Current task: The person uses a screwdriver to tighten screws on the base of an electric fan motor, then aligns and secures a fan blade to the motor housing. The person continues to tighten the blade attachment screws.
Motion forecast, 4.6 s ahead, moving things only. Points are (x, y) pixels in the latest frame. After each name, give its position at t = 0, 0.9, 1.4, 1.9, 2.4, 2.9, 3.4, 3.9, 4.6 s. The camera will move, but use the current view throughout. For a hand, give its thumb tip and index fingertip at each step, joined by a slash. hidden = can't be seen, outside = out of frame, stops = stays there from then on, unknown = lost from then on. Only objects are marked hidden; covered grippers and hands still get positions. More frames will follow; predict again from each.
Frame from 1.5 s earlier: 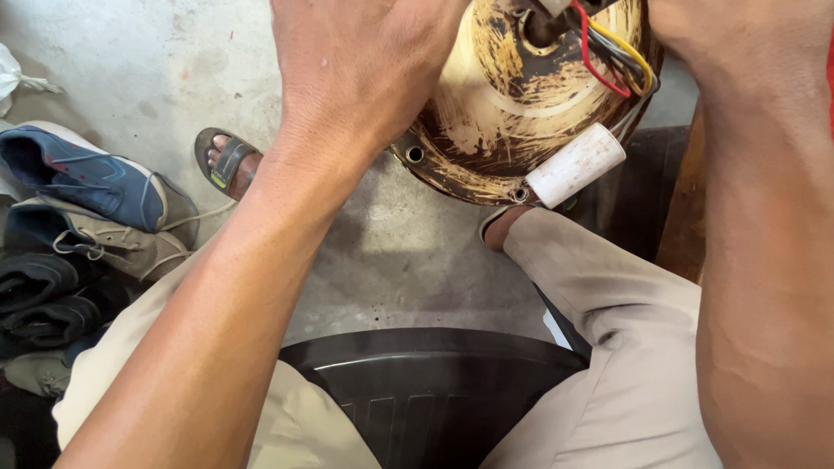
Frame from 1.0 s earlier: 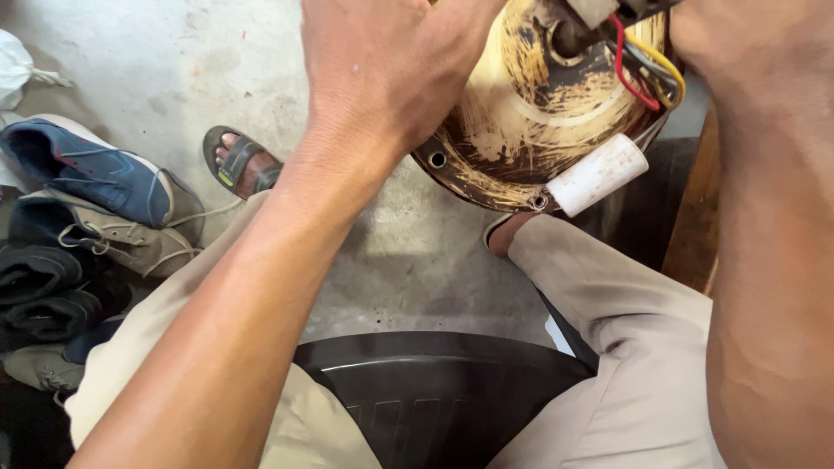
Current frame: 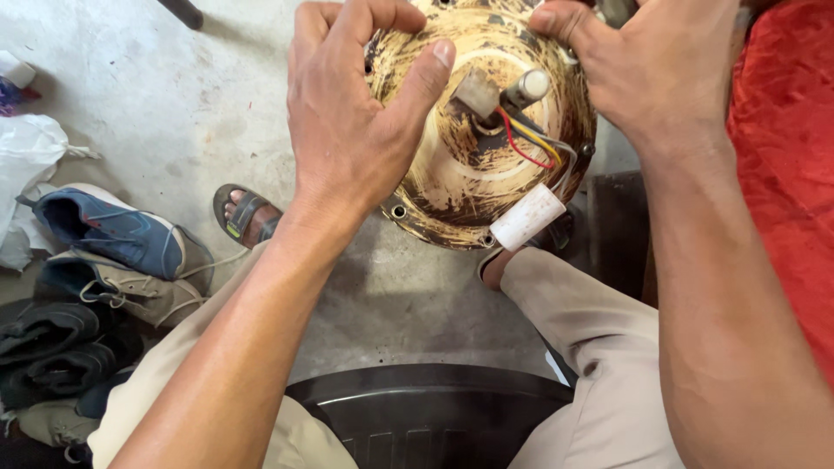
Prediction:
screwdriver with translucent green handle: (616, 10) outside (612, 10) (595, 3) (613, 5) outside outside outside outside
right hand: (544, 13)/(580, 13) outside/(696, 7) (550, 20)/outside (539, 18)/(574, 16) (560, 18)/outside outside outside outside outside

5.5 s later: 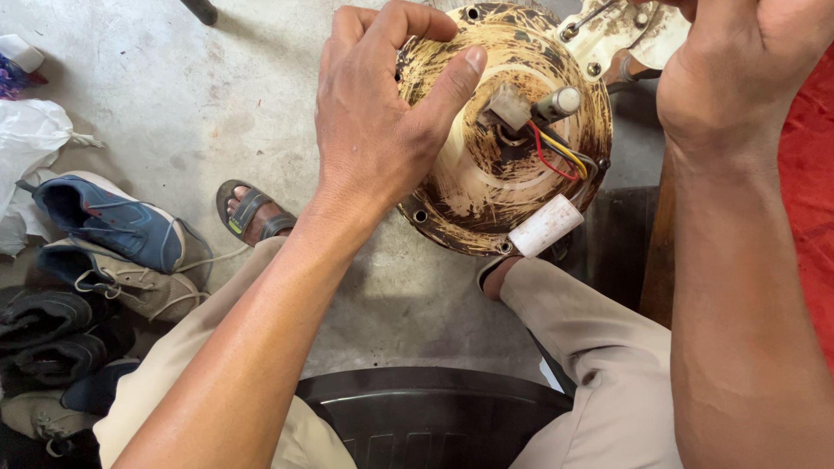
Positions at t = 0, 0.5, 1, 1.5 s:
screwdriver with translucent green handle: (601, 10) (587, 17) (616, 3) (608, 13)
right hand: outside/(684, 25) outside/(710, 47) outside/(693, 30) outside/(687, 34)

